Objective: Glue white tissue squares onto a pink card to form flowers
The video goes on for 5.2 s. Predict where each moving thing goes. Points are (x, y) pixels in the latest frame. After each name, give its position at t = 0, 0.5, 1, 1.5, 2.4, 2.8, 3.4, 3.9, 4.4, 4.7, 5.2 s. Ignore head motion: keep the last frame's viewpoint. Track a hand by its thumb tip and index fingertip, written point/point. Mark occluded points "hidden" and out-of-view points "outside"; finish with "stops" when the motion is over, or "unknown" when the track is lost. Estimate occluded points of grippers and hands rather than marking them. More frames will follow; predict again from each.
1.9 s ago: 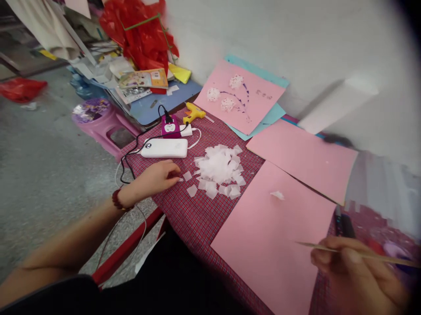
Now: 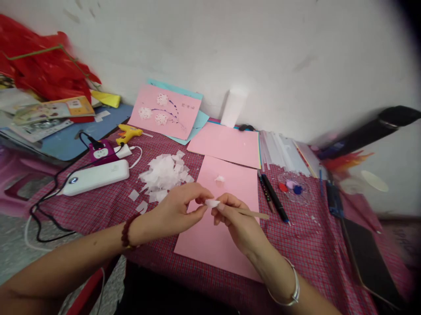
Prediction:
wooden stick: (242, 212) (242, 212) (242, 217) (246, 212) (275, 178) (270, 175) (267, 175) (261, 177) (258, 175) (255, 176) (253, 177)
white tissue square: (212, 203) (213, 203) (214, 202) (212, 195) (240, 168) (234, 176) (233, 173) (232, 171) (232, 175) (230, 176) (226, 174)
left hand: (203, 206)/(211, 203) (209, 204)/(212, 207) (210, 199)/(210, 203) (210, 191)/(208, 193) (237, 168)/(235, 172) (232, 175)/(228, 177) (235, 166)/(231, 169) (230, 169)/(229, 173) (231, 175)/(229, 179) (229, 176)/(228, 180) (224, 165)/(224, 170)
right hand: (216, 203)/(216, 209) (215, 204)/(216, 210) (214, 206)/(217, 212) (225, 202)/(225, 205) (259, 175)/(256, 174) (258, 174)/(252, 174) (254, 174)/(249, 172) (253, 174)/(246, 177) (250, 175)/(248, 174) (248, 176)/(245, 176) (244, 177)/(242, 178)

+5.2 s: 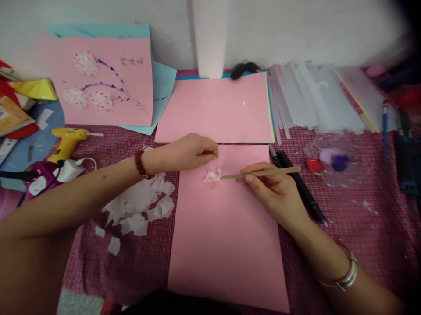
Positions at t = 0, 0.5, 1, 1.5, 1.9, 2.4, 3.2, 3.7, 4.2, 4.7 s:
wooden stick: (261, 173) (260, 172) (257, 173) (267, 167) (270, 169) (263, 180) (243, 194) (249, 186) (250, 185) (251, 182)
white tissue square: (100, 231) (100, 231) (100, 231) (100, 231) (100, 231) (93, 236) (188, 170) (198, 164) (204, 176) (212, 176)
left hand: (211, 157)/(214, 163) (211, 167)/(220, 173) (211, 165)/(218, 170) (203, 162)/(213, 158) (98, 213)/(106, 209) (88, 238)/(94, 236) (183, 174)/(187, 176) (193, 170)/(194, 174) (198, 181)/(200, 186) (207, 182)/(209, 186)
right hand: (246, 176)/(242, 177) (247, 173)/(241, 176) (244, 174)/(237, 176) (254, 165)/(249, 166) (258, 169)/(257, 167) (253, 183)/(252, 182) (230, 193)/(223, 191) (235, 186)/(232, 183) (236, 185)/(233, 183) (239, 182)/(238, 181)

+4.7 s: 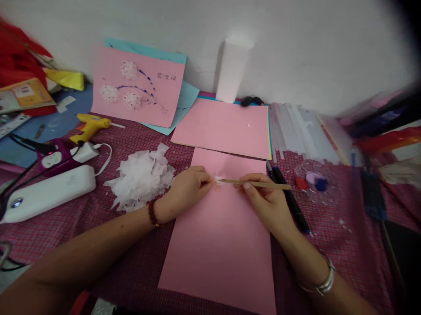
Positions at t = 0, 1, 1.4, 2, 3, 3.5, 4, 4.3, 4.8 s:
wooden stick: (254, 184) (232, 169) (222, 165) (204, 156) (255, 200) (118, 234) (182, 225) (217, 231) (272, 191)
white tissue square: hidden hidden hidden hidden hidden hidden (158, 235) (199, 238) (203, 183)
left hand: (213, 182)/(213, 187) (205, 175)/(209, 179) (206, 174)/(207, 180) (198, 167)/(202, 168) unknown
right hand: (244, 183)/(242, 182) (222, 172)/(219, 177) (214, 171)/(212, 175) (203, 156)/(206, 162) (248, 202)/(247, 200) (84, 279)/(103, 247) (153, 244)/(164, 247) (194, 247)/(201, 254) (271, 181)/(250, 187)

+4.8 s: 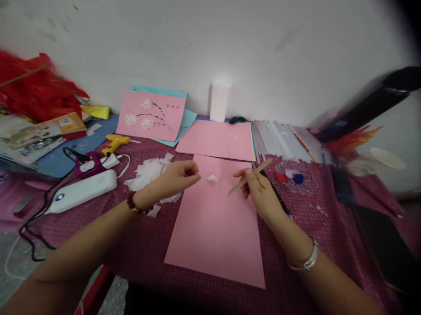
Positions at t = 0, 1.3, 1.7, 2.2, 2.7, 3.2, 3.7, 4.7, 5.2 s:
wooden stick: (250, 177) (239, 171) (254, 172) (245, 179) (246, 179) (254, 174) (249, 178) (241, 179) (238, 176)
white tissue square: (199, 174) (214, 176) (219, 178) (224, 179) (226, 180) (219, 176) (221, 182) hidden hidden
left hand: (200, 177)/(194, 181) (211, 181)/(208, 187) (214, 177)/(212, 181) (215, 172)/(223, 163) (219, 178)/(222, 179) (216, 172)/(216, 174) (218, 177)/(214, 181) (199, 168)/(210, 164) (199, 169)/(209, 167)
right hand: (247, 169)/(235, 177) (234, 167)/(229, 172) (250, 166)/(241, 170) (231, 177)/(233, 178) (230, 177)/(233, 178) (245, 169)/(240, 171) (239, 173)/(236, 181) (230, 176)/(227, 181) (227, 174)/(225, 180)

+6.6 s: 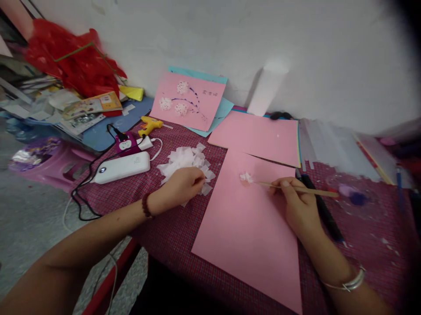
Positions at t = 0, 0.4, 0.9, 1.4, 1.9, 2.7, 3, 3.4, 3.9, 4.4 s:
wooden stick: (297, 189) (294, 192) (285, 193) (289, 189) (285, 189) (288, 185) (301, 188) (285, 189) (279, 190) (289, 186)
white tissue square: (205, 181) (232, 172) (236, 172) (237, 172) (252, 175) (249, 178) (250, 178) (249, 179) hidden hidden
left hand: (204, 181)/(201, 187) (232, 169)/(228, 175) (232, 171)/(229, 175) (232, 169)/(231, 175) (248, 173)/(244, 176) (245, 177)/(242, 179) (246, 178)/(243, 178) (247, 179)/(247, 178) (230, 164)/(242, 154) (229, 151)/(237, 144)
right hand: (283, 181)/(276, 188) (281, 184)/(272, 187) (271, 186)/(265, 192) (273, 182)/(268, 188) (271, 182)/(265, 190) (274, 177)/(269, 184) (284, 178)/(277, 186) (271, 181)/(265, 189) (265, 183)/(260, 188) (279, 179)/(272, 187)

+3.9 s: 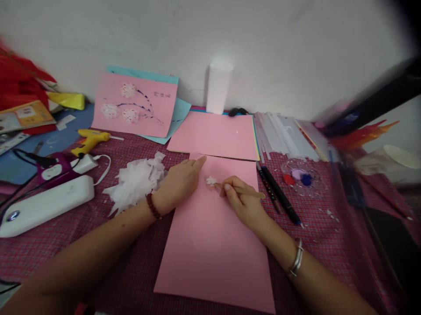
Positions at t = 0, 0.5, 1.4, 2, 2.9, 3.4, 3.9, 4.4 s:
wooden stick: (239, 191) (246, 186) (246, 189) (246, 189) (255, 187) (243, 191) (235, 196) (250, 185)
white tissue square: hidden hidden (175, 189) (205, 181) (212, 184) (210, 184) (210, 181) (213, 182)
left hand: (193, 171)/(203, 158) (185, 159)/(193, 150) (167, 203)/(172, 204) (196, 178)/(200, 182) (209, 180)/(210, 184) (214, 173)/(213, 174) (209, 174)/(211, 174) (209, 181)/(208, 181)
right hand: (226, 186)/(223, 192) (237, 180)/(232, 190) (233, 183)/(230, 192) (233, 183)/(229, 192) (242, 179)/(236, 188) (228, 186)/(224, 194) (222, 191)/(218, 196) (236, 178)/(233, 189)

